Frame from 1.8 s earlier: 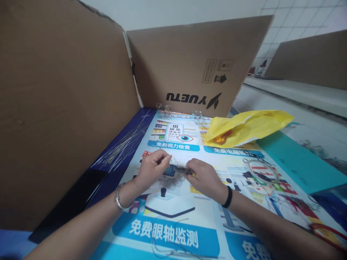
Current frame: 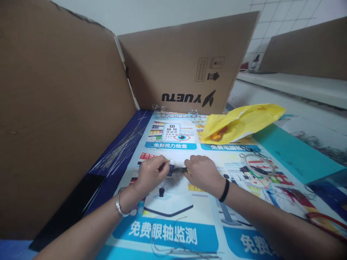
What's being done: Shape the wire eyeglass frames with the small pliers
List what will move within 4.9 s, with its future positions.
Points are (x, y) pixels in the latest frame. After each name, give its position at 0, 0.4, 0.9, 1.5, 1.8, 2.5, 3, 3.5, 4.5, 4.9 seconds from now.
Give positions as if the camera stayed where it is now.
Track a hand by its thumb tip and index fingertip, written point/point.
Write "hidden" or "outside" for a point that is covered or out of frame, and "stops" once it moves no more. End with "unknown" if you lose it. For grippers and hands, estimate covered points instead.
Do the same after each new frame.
small pliers with yellow handles: (183, 170) (185, 167) (184, 167) (186, 165) (186, 165) (187, 162) (186, 162) (188, 160) (187, 161) (185, 162)
left hand: (166, 162)/(166, 169) (168, 163)/(167, 167) (166, 161)/(165, 166) (170, 160)/(168, 162) (173, 162)/(168, 162) (173, 163)/(169, 162) (173, 165)/(169, 164) (174, 166)/(169, 164) (170, 165)/(169, 167) (168, 165)/(169, 166)
right hand: (186, 172)/(188, 168) (190, 166)/(192, 166) (186, 169)/(190, 164) (190, 166)/(194, 164) (190, 166)/(193, 163) (191, 162)/(194, 160) (189, 157)/(194, 159) (189, 157)/(194, 158) (189, 157)/(195, 159) (193, 156)/(194, 160)

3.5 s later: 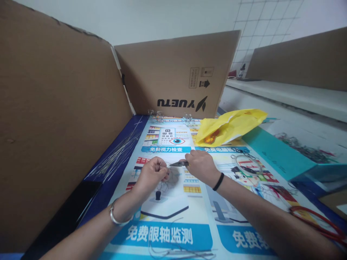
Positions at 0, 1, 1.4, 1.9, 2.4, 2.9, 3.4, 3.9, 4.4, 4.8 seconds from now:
small pliers with yellow handles: (183, 162) (182, 164) (180, 165) (176, 165) (178, 164) (182, 164) (181, 163) (182, 164) (182, 165) (183, 168)
left hand: (169, 169)/(165, 167) (165, 169)/(165, 170) (164, 168)/(165, 169) (163, 167)/(162, 167) (166, 166)/(162, 165) (167, 164)/(163, 164) (168, 166)/(163, 166) (169, 166)/(163, 165) (171, 166)/(164, 165) (169, 164)/(170, 163)

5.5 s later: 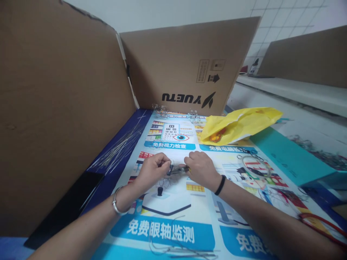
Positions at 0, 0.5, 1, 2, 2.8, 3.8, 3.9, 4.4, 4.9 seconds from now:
left hand: (170, 162)/(169, 167) (167, 160)/(165, 163) (170, 163)/(168, 167) (176, 167)/(171, 168) (176, 165)/(170, 168) (174, 165)/(170, 167) (173, 165)/(170, 169) (173, 165)/(169, 168) (172, 163)/(168, 165)

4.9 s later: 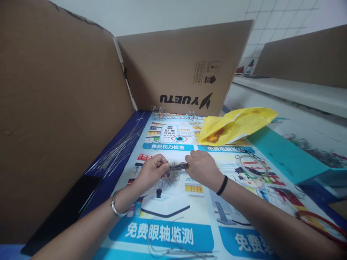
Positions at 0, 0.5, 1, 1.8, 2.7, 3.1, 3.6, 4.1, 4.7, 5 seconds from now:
small bent wire frame: (172, 165) (172, 166) (172, 166) (170, 164) (171, 165) (161, 154) (165, 161) (170, 160) stops
left hand: (171, 164)/(167, 167) (170, 165)/(167, 168) (169, 167)/(167, 171) (167, 162)/(165, 166) (168, 163)/(167, 166) (157, 154)/(158, 156) (162, 161)/(162, 165) (166, 160)/(165, 165) stops

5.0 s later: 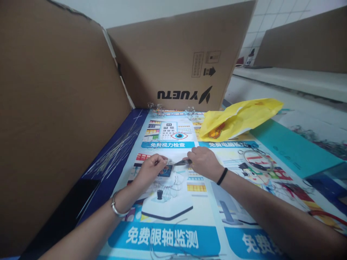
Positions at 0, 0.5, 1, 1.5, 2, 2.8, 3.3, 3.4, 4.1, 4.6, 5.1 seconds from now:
left hand: (167, 160)/(163, 166) (167, 161)/(164, 167) (167, 162)/(164, 167) (170, 164)/(165, 165) (171, 167)/(166, 164) (168, 165)/(164, 163) stops

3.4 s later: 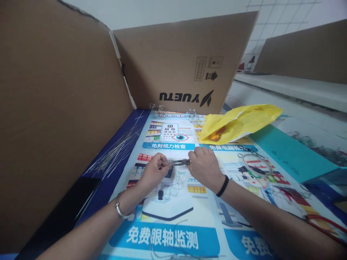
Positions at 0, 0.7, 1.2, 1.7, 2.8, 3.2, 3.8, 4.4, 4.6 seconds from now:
small pliers with yellow handles: (185, 162) (184, 164) (185, 164) (186, 165) (188, 159) (191, 157) (185, 167) stops

